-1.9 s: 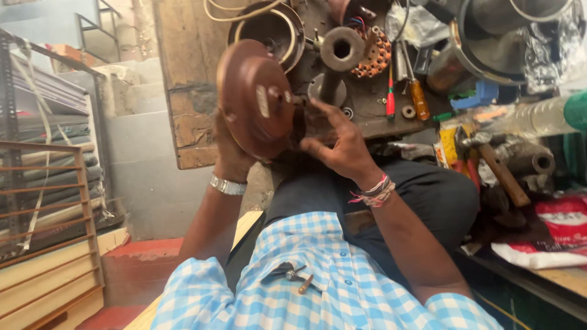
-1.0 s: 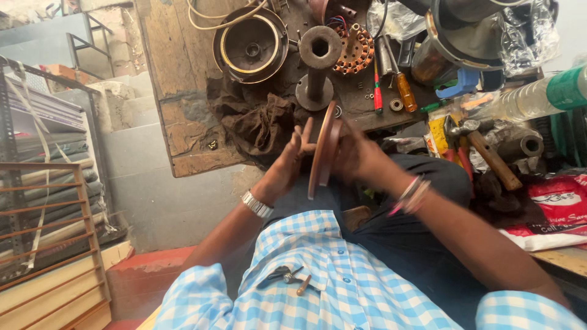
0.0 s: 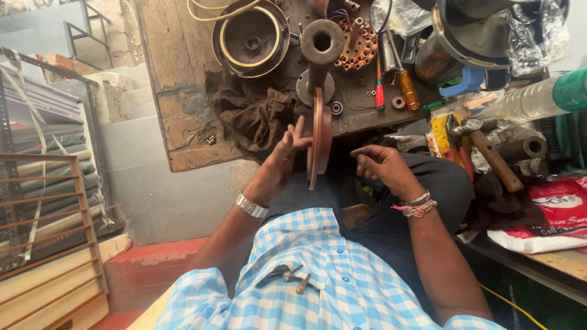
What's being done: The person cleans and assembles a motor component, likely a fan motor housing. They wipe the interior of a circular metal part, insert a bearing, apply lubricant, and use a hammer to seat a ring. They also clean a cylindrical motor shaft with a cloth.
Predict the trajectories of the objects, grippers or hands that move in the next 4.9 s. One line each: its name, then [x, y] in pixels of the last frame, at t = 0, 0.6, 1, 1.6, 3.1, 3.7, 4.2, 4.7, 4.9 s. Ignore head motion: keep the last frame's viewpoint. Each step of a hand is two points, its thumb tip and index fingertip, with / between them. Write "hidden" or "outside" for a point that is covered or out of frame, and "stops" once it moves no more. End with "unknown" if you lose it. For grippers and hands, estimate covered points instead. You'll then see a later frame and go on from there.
shallow brown fan motor cover: [318, 138] [266, 128] [271, 127] [283, 129] [269, 112] stops
steel mixer jar with blue handle: [457, 44] [457, 44] [457, 44] [457, 44] [457, 44] [458, 39] [435, 21] [432, 29] [432, 29]
left hand: [285, 136]/[318, 140] [233, 136]/[236, 116] [268, 134]/[269, 132] [302, 158]/[275, 119] [290, 145]/[263, 108] stops
right hand: [358, 159]/[351, 154] [308, 173]/[306, 147] [311, 173]/[307, 147] [327, 154]/[328, 137] [411, 115]/[416, 113] [448, 83]/[467, 66] [439, 45]/[460, 25] [453, 66]/[472, 37] [462, 52]/[485, 31]

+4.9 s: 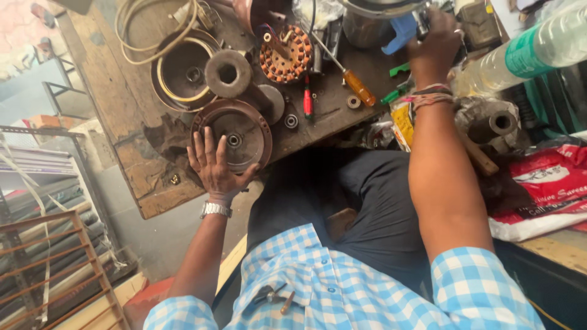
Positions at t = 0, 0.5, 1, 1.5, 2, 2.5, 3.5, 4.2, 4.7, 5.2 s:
oil squeeze bottle with red cap: hidden [454, 21] [384, 95] [257, 134] [255, 139] stops
right hand: [414, 36]/[430, 11] [453, 33]/[470, 21] [382, 106]/[405, 80] [256, 146]/[257, 122] [256, 149]/[257, 129] [257, 150]/[256, 132] [257, 151]/[255, 133] stops

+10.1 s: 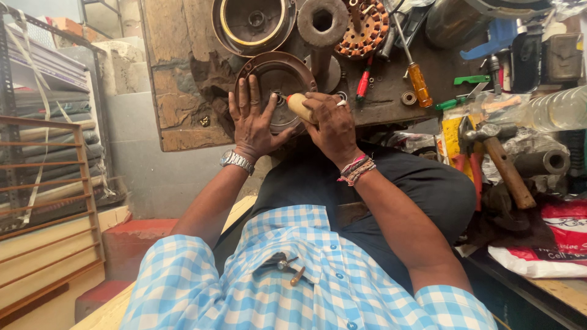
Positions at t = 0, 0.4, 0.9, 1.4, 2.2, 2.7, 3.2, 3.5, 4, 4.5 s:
shallow brown fan motor cover: [276, 94] [276, 94] [276, 94] [276, 94] [276, 94] [276, 94] [276, 94] [276, 94] [276, 94] [266, 104]
oil squeeze bottle with red cap: [301, 106] [301, 107] [302, 107] [329, 103] [479, 72] [454, 75] [448, 79] stops
left hand: [294, 127]/[274, 95] [293, 128]/[274, 98] [295, 128]/[276, 95] [296, 127]/[276, 97] [295, 126]/[277, 101] [296, 126]/[277, 93] [293, 129]/[271, 99] [292, 129]/[270, 100] [275, 109]/[242, 79] [242, 87]/[203, 48]
right hand: [301, 120]/[306, 101] [302, 119]/[306, 102] [303, 119]/[307, 102] [327, 108]/[344, 92] [462, 79]/[495, 64] [439, 87]/[465, 69] [377, 97]/[382, 90] [346, 108]/[347, 101] [348, 103]/[348, 94] [346, 100]/[347, 89]

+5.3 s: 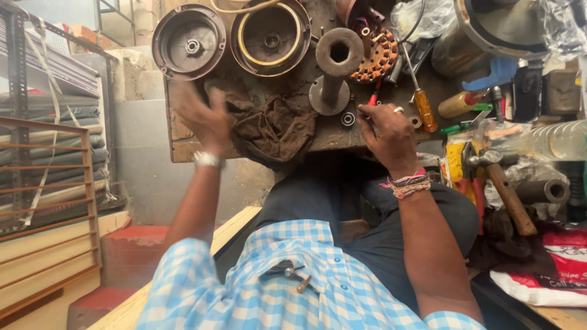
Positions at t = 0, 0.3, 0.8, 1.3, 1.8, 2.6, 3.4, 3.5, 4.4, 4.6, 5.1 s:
deep brown motor housing with brass-coloured ring: [270, 38] [270, 38] [270, 38] [273, 43] [240, 47] [349, 63] [353, 52] [358, 51] [362, 51] stops
small steel ball bearing: [348, 119] [348, 119] [348, 119] [348, 119] [348, 119] hidden hidden [358, 57] [368, 64] stops
left hand: [216, 91]/[179, 77] [262, 133]/[256, 123] [279, 104]/[261, 82] [290, 67]/[278, 39] [184, 40]/[214, 25] [332, 104]/[344, 111] [308, 77]/[315, 61] [310, 82]/[318, 61] [306, 82]/[320, 65] [317, 93]/[318, 60] [309, 135]/[267, 69]
right hand: [359, 119]/[362, 108] [359, 121]/[361, 110] [359, 121]/[362, 110] [364, 118]/[368, 107] [369, 118]/[373, 105] [367, 121]/[372, 119] [421, 65]/[418, 42] [373, 59]/[361, 40] [355, 52]/[347, 41] [512, 39]/[521, 25] [472, 132]/[481, 127]

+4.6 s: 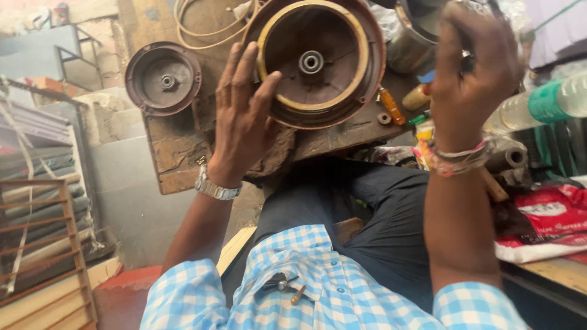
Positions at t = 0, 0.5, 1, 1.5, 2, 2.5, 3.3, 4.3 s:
deep brown motor housing with brass-coloured ring: [313, 59] [315, 57] [334, 73] [314, 78] [318, 76] stops
ball-peen hammer with wooden handle: [493, 188] [493, 188] [478, 164] [448, 102] [344, 89] [353, 92] hidden [355, 111]
left hand: [281, 103]/[276, 73] [280, 143]/[229, 89] [272, 67]/[269, 41] [267, 69]/[263, 47] [270, 64]/[262, 36] [271, 64]/[258, 38] [271, 64]/[258, 37] [275, 62]/[260, 32]
right hand: [440, 29]/[444, 17] [435, 116]/[442, 110] [472, 165]/[484, 158] [441, 132]/[456, 90] [361, 122]/[351, 71] [363, 121]/[355, 75] [405, 101]/[435, 49] [359, 127]/[346, 75]

